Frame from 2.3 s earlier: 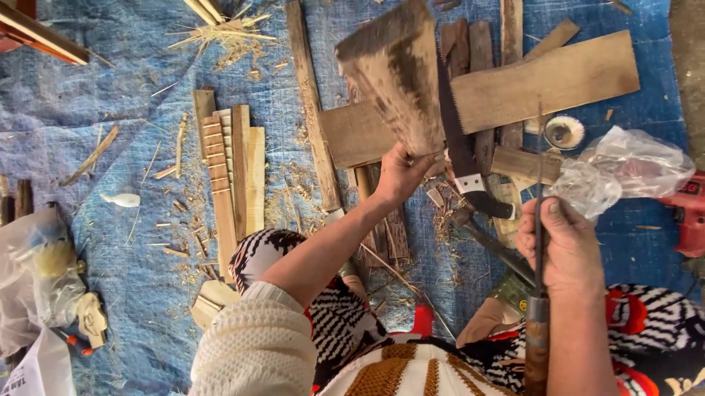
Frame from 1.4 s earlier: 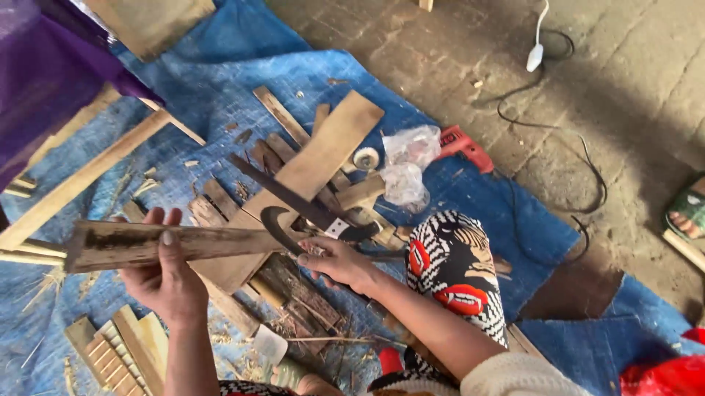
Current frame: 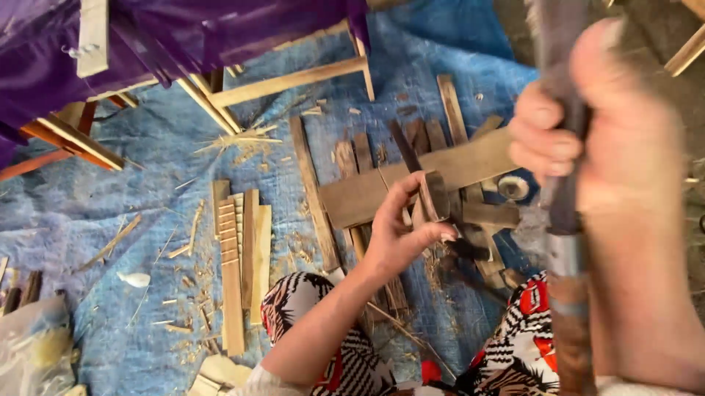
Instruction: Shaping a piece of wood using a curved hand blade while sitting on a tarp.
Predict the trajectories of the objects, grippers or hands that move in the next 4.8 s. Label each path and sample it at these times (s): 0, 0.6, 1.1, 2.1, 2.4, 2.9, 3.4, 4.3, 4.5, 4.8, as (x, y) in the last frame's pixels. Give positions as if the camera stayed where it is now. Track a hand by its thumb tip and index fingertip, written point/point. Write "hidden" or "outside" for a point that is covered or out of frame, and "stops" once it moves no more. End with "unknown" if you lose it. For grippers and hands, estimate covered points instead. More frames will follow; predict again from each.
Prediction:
tapered dark wood piece: (433, 198) (452, 208) (457, 211) (453, 212) (454, 211) (447, 212) (444, 210) (435, 203) (441, 206) (433, 207)
curved hand blade: (564, 143) (491, 223) (494, 227) (492, 228) (490, 227) (480, 237) (474, 236) (463, 226) (476, 222) (463, 223)
left hand: (452, 237)/(432, 177) (468, 250)/(452, 181) (470, 250)/(457, 182) (468, 255)/(458, 183) (468, 253)/(460, 179) (444, 236)/(439, 187) (441, 239)/(432, 191) (426, 234)/(419, 188) (431, 234)/(421, 184) (426, 235)/(416, 192)
right hand: (617, 35)/(557, 83) (522, 223)/(481, 250) (529, 214)/(494, 274) (524, 220)/(491, 275) (519, 221)/(489, 255) (502, 228)/(470, 253) (496, 225)/(476, 271) (482, 216)/(451, 244) (497, 222)/(448, 215) (486, 225)/(436, 221)

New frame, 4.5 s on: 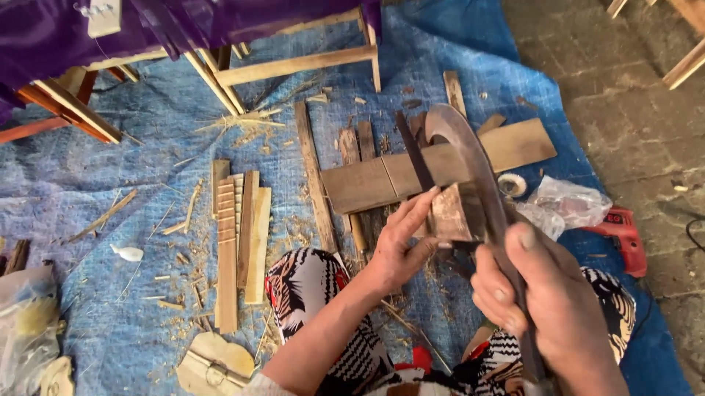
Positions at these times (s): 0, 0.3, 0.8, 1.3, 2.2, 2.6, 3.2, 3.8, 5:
tapered dark wood piece: (455, 215) (446, 215) (444, 207) (425, 201) (430, 211) (428, 212) (415, 194) (385, 196) (364, 203)
curved hand blade: (498, 225) (484, 227) (476, 235) (451, 227) (452, 228) (458, 223) (453, 243) (434, 243) (377, 255)
left hand: (444, 242)/(437, 191) (438, 243)/(431, 199) (455, 237)/(437, 177) (438, 226)/(415, 172) (442, 244)/(418, 184) (433, 241)/(416, 197) (418, 224)/(408, 184) (361, 210)/(352, 174) (334, 226)/(318, 198)
right hand: (520, 226)/(469, 219) (508, 229)/(456, 225) (500, 210)/(459, 233) (467, 231)/(430, 202) (463, 232)/(435, 204) (468, 224)/(436, 193) (441, 233)/(425, 234) (443, 246)/(407, 235) (384, 260)/(374, 269)

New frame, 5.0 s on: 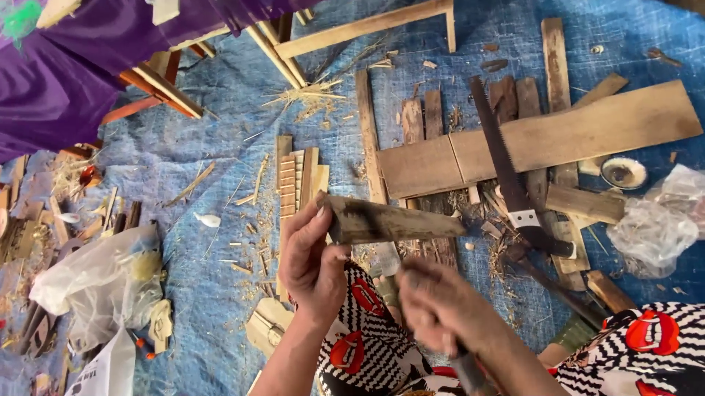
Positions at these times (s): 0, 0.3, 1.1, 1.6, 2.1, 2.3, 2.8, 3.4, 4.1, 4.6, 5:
tapered dark wood piece: (388, 222) (390, 224) (397, 230) (398, 236) (433, 226) (438, 213) (443, 218) (421, 211) (404, 228) (400, 227) (405, 204)
curved hand blade: (408, 273) (399, 256) (389, 276) (431, 313) (459, 304) (460, 295) (478, 292) (482, 273) (409, 266) (430, 260) (462, 244)
left hand: (346, 251)/(330, 216) (350, 254)/(333, 218) (363, 253)/(343, 224) (401, 254)/(383, 226) (457, 271)/(417, 203) (446, 255)/(426, 197) (448, 256)/(440, 202) (441, 247)/(425, 187) (404, 262)/(367, 196) (400, 262)/(359, 197) (414, 232)/(376, 174)
right hand: (414, 282)/(403, 287) (412, 277)/(415, 292) (412, 310)/(406, 311) (418, 334)/(408, 203) (447, 363)/(429, 225) (450, 363)/(425, 226) (467, 348)/(441, 226) (465, 304)/(463, 204) (422, 331)/(409, 304) (429, 303)/(423, 290) (451, 276)/(452, 269)

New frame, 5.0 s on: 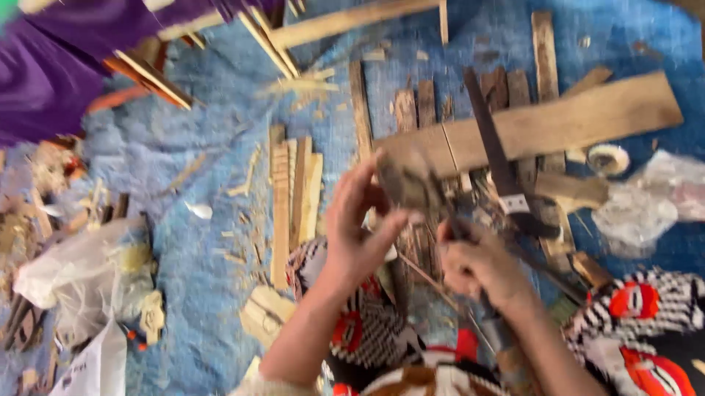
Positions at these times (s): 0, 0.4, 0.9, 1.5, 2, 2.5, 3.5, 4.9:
tapered dark wood piece: (405, 187) (420, 120) (428, 171) (413, 192) (408, 199) (404, 200) (395, 209) (451, 247)
curved hand blade: (455, 231) (511, 235) (490, 229) (417, 229) (422, 234) (428, 230) (413, 243) (490, 257)
left hand: (413, 214)/(379, 158) (436, 121)/(403, 64) (424, 185)/(397, 130) (401, 223)/(368, 166) (400, 236)/(369, 177) (404, 236)/(368, 179) (401, 233)/(362, 180) (465, 277)/(442, 214)
right hand: (444, 261)/(445, 255) (499, 261)/(494, 250) (474, 262)/(475, 256) (416, 280)/(417, 270) (414, 267)/(402, 250) (415, 253)/(409, 246) (410, 296)/(411, 285) (474, 322)/(465, 273)

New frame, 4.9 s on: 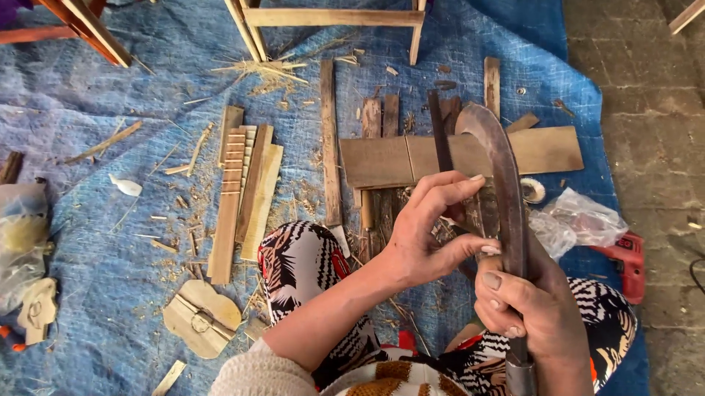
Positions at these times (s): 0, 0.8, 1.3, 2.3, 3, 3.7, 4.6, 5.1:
tapered dark wood piece: (480, 215) (480, 218) (463, 218) (465, 218) (475, 217) (492, 214) (494, 219) (520, 227)
curved hand blade: (512, 225) (520, 234) (508, 237) (509, 243) (523, 250) (553, 238) (580, 227) (636, 227)
left hand: (487, 244)/(478, 183) (492, 254)/(485, 195) (470, 249)/(457, 189) (451, 236)/(456, 189) (451, 237)/(462, 192) (466, 234)/(474, 186) (395, 200)/(401, 203) (386, 177)/(391, 187)
right hand: (494, 282)/(486, 240) (503, 292)/(493, 239) (489, 305)/(483, 228) (486, 306)/(482, 248) (501, 318)/(495, 250) (522, 305)/(525, 222) (540, 307)/(553, 330) (580, 311)/(577, 326)

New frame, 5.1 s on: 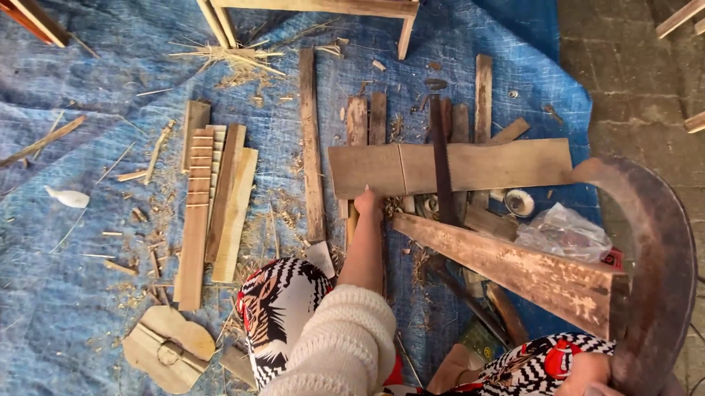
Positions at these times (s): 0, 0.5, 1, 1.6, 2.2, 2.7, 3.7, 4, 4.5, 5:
tapered dark wood piece: (529, 270) (501, 253) (478, 262) (457, 254) (462, 268) (434, 227) (447, 267) (457, 276) (481, 280) (478, 282)
curved hand blade: (661, 286) (580, 267) (554, 305) (535, 310) (556, 329) (471, 289) (518, 298) (504, 309) (524, 310) (527, 316)
long wide grooved board: (452, 167) (479, 163) stops
left hand: (368, 181)/(373, 191) (450, 200)/(484, 150) (460, 281)/(479, 232) (441, 266)/(458, 227) (429, 259)/(448, 221) (418, 244)/(432, 207) (453, 294)/(451, 236) (460, 300)/(457, 241) (475, 300)/(479, 248) (473, 304)/(484, 254)
right hand: (596, 374)/(592, 390) (549, 377)/(550, 314) outside/(531, 283) outside/(507, 289) outside/(517, 288) (461, 328)/(453, 253) (507, 369)/(492, 258) (500, 384)/(482, 273) (513, 382)/(499, 289) (512, 387)/(501, 304)

